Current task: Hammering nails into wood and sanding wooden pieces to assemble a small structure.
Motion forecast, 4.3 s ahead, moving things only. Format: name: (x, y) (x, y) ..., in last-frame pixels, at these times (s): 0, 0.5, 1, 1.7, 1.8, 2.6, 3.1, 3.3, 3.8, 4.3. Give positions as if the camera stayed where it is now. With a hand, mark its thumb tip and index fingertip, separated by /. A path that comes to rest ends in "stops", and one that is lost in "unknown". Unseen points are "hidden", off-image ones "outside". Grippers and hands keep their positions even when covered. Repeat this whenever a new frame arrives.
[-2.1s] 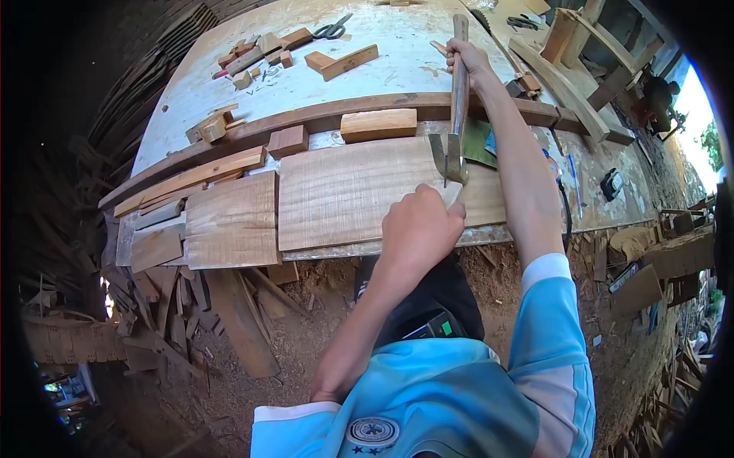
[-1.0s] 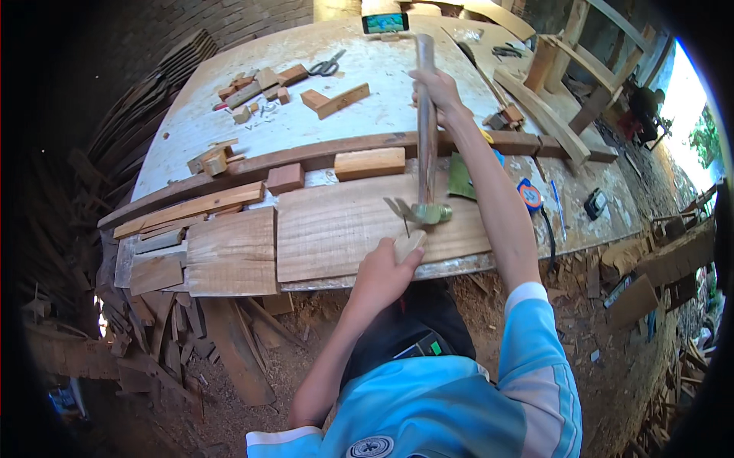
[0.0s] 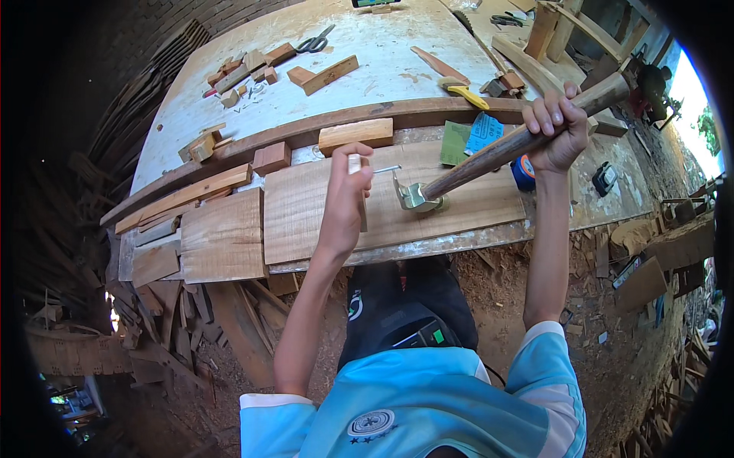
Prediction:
claw hammer with wooden handle: (487, 158) (488, 154) (469, 147) (467, 148) (468, 144) (491, 168) (494, 167) (500, 168) (504, 181) (545, 191)
small flat pale wood block: (357, 189) (372, 183) (412, 212) (421, 209) (419, 209) (408, 203) (406, 206) (397, 202) (362, 174) (383, 174)
long steel nail: (385, 169) (395, 183) (432, 191) (437, 186) (436, 185) (425, 194) (424, 190) (406, 189) hidden hidden
left hand: (367, 173)/(368, 152) (380, 178)/(375, 181) (432, 208)/(415, 209) (441, 207)/(423, 208) (439, 206)/(421, 206) (416, 205)/(408, 186) (424, 226)/(412, 201) (418, 218)/(398, 195) (360, 167)/(374, 171) (379, 167)/(389, 181)
right hand: (567, 101)/(571, 93) (564, 100)/(568, 92) (494, 81)/(495, 87) (487, 80)/(495, 80) (492, 77)/(505, 73) (482, 173)/(474, 167) (475, 173)/(475, 170) (482, 172)/(480, 171) (486, 216)/(483, 178) (514, 231)/(513, 168)

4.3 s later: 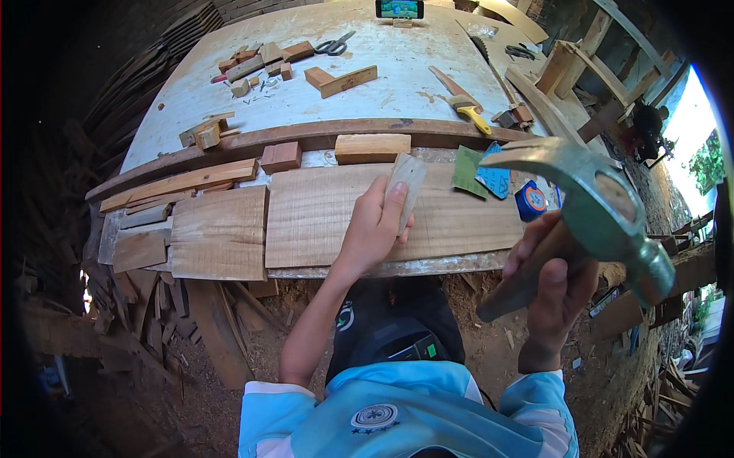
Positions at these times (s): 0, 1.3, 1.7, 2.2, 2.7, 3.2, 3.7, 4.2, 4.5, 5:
claw hammer with wooden handle: (568, 229) (518, 250) (587, 289) (484, 258) (477, 268) (511, 266) (553, 260) (567, 253) (505, 241) (483, 210)
small flat pale wood block: (403, 191) (413, 204) (393, 198) (370, 211) (373, 202) (400, 204) (389, 223) (372, 214) (385, 211) (379, 192)
long steel nail: hidden hidden hidden hidden (375, 172) (385, 177) (377, 193) (355, 180) (377, 185) (404, 200)
left hand: (401, 184)/(407, 199) (415, 206)/(420, 212) (390, 201)/(396, 206) (372, 207)/(377, 204) (381, 194)/(384, 199) (383, 189)/(409, 201) (366, 199)/(398, 216) (351, 195)/(385, 205) (389, 207)/(386, 181) (388, 204)/(379, 173)
right hand: (544, 261)/(538, 205) (468, 263)/(481, 235) (525, 289)/(519, 256) (453, 232)/(455, 221) (444, 244)/(447, 239) (483, 267)/(496, 236) (531, 260)/(543, 217) (553, 232)/(550, 211) (471, 216)/(480, 183) (440, 177)/(438, 156)

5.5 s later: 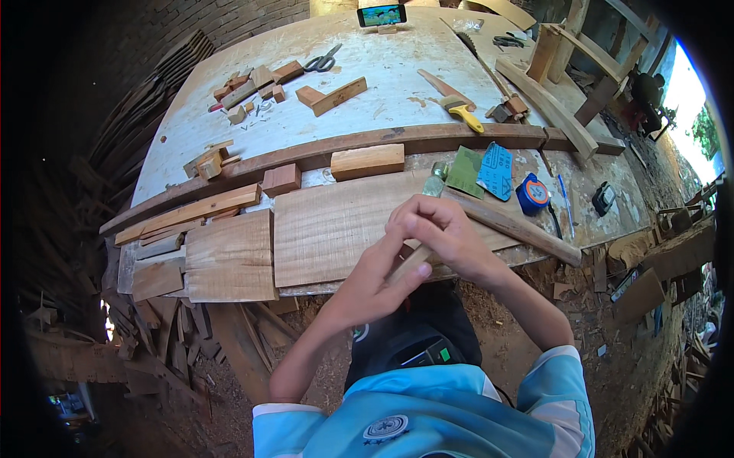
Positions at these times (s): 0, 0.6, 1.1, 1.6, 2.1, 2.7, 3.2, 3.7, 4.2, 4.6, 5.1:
claw hammer with wooden handle: (491, 215) (480, 223) (435, 214) (451, 204) (451, 204) (461, 178) (476, 175) (472, 232) (468, 231) (468, 232) (419, 212)
small flat pale wood block: (411, 263) (358, 217) (355, 220) (365, 220) (369, 224) (370, 223) (376, 221) (370, 224) (377, 224) (356, 207) (341, 205)
long steel nail: (386, 208) (374, 205) (371, 208) (375, 207) (380, 209) (382, 211) (388, 208) (390, 217) (397, 237) (376, 212) (361, 201)
left hand: (423, 270)/(423, 231) (372, 234)/(356, 197) (371, 231)/(344, 198) (376, 232)/(355, 197) (381, 235)/(363, 206) (387, 234)/(365, 208) (387, 234)/(366, 207) (379, 236)/(374, 208) (380, 203)/(364, 179) (352, 156)/(359, 145) (305, 154)/(328, 154)
right hand: (404, 220)/(390, 230) (447, 213)/(463, 199) (417, 221)/(419, 191) (425, 207)/(429, 182) (432, 211)/(432, 177) (433, 191)/(437, 154) (438, 189)/(436, 165) (451, 219)/(458, 210) (448, 211)/(445, 213) (448, 207)/(448, 213) (391, 215)/(394, 188)

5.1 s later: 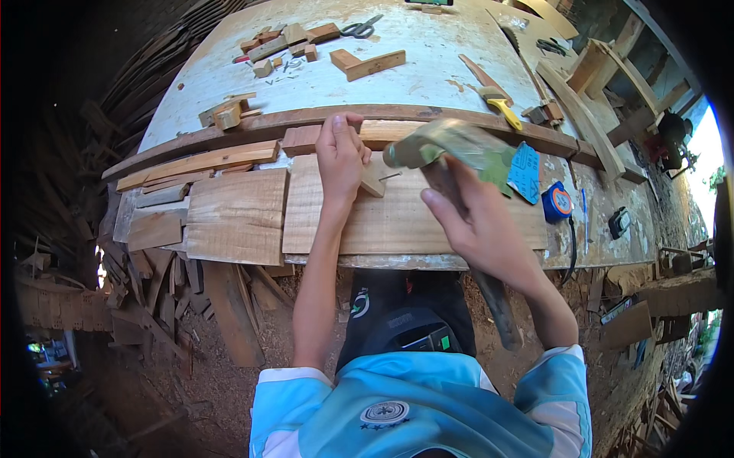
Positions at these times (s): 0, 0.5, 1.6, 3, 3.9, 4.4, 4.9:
claw hammer with wooden handle: (456, 200) (468, 181) (464, 222) (524, 169) (504, 221) stops
small flat pale wood block: (368, 177) (373, 182) (404, 182) (390, 194) (390, 191) (411, 197) (463, 220)
long steel nail: (390, 176) (394, 184) hidden (406, 184) (424, 197) hidden hidden
left hand: (339, 117)/(363, 121) (356, 118)/(374, 119) (383, 121)/(391, 117) (359, 144)/(365, 141) (348, 137)/(346, 130) (400, 146)/(412, 146) (452, 263)/(470, 264)
right hand: (426, 197)/(432, 170) (439, 189)/(447, 164) (437, 192)/(442, 178) (477, 182)/(483, 149) (435, 199)/(442, 161) (418, 214)/(423, 213) (454, 227)/(441, 228)

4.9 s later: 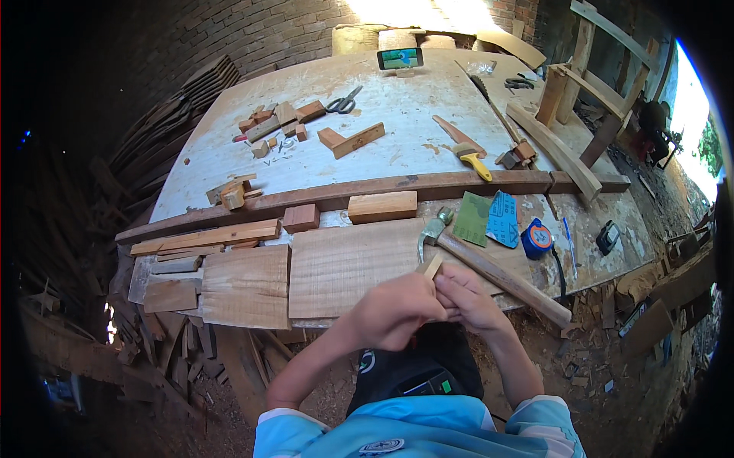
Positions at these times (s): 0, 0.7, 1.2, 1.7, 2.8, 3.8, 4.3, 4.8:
claw hammer with wooden handle: (482, 264) (482, 264) (482, 264) (482, 264) (479, 259) (463, 245) (470, 265) (470, 255)
small flat pale wood block: (430, 273) (423, 304) (438, 318) (428, 316) (387, 250) (389, 256) (391, 253) (384, 250)
long steel nail: hidden hidden hidden hidden (391, 237) (397, 247) (405, 248) (402, 230)
left hand: (426, 309)/(439, 308) (413, 327)/(432, 268) (415, 320)/(440, 283) (420, 323)/(432, 281) (379, 258)/(372, 228) (385, 262)/(375, 235) (385, 265)/(376, 237) (365, 253)/(365, 224)
right hand: (433, 278)/(422, 281) (442, 304)/(443, 298) (425, 318)/(423, 306) (406, 315)/(416, 295) (464, 256)/(477, 244) (458, 256)/(468, 240) (458, 271)/(462, 256) (460, 262)/(470, 236)

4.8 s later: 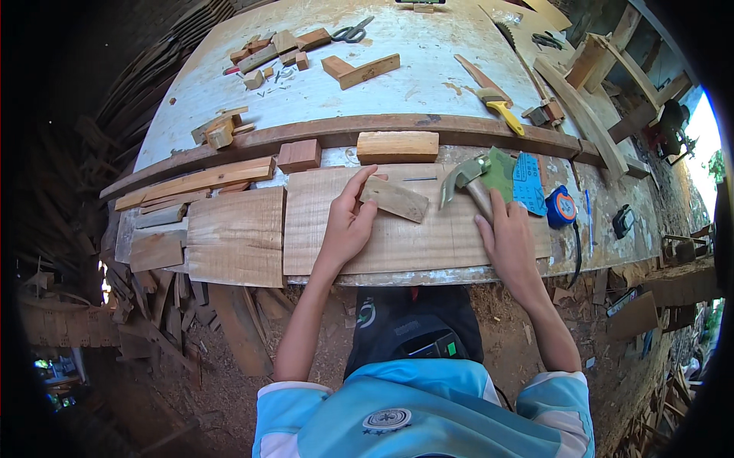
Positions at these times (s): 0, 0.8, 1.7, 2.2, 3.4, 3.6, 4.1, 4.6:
small flat pale wood block: (395, 199) (398, 207) (400, 217) (387, 220) (388, 210) stops
long steel nail: (420, 180) (409, 181) (396, 193) (388, 201) hidden hidden hidden hidden
small nail: hidden hidden hidden hidden hidden (281, 80) (346, 194) (373, 204)
left hand: (375, 203)/(376, 168) (381, 215)/(373, 178) (384, 230)/(376, 200) (387, 231)/(377, 203) (277, 91)/(280, 92) (279, 89)/(280, 89) (342, 192)/(342, 188) (371, 207)/(367, 205)
right hand: (480, 222)/(493, 195) (415, 179)/(416, 177) (402, 182)/(398, 182) (390, 204)/(386, 202) (374, 228)/(390, 207) (377, 233)/(391, 212) (431, 180)/(429, 146) (478, 198)/(481, 153)

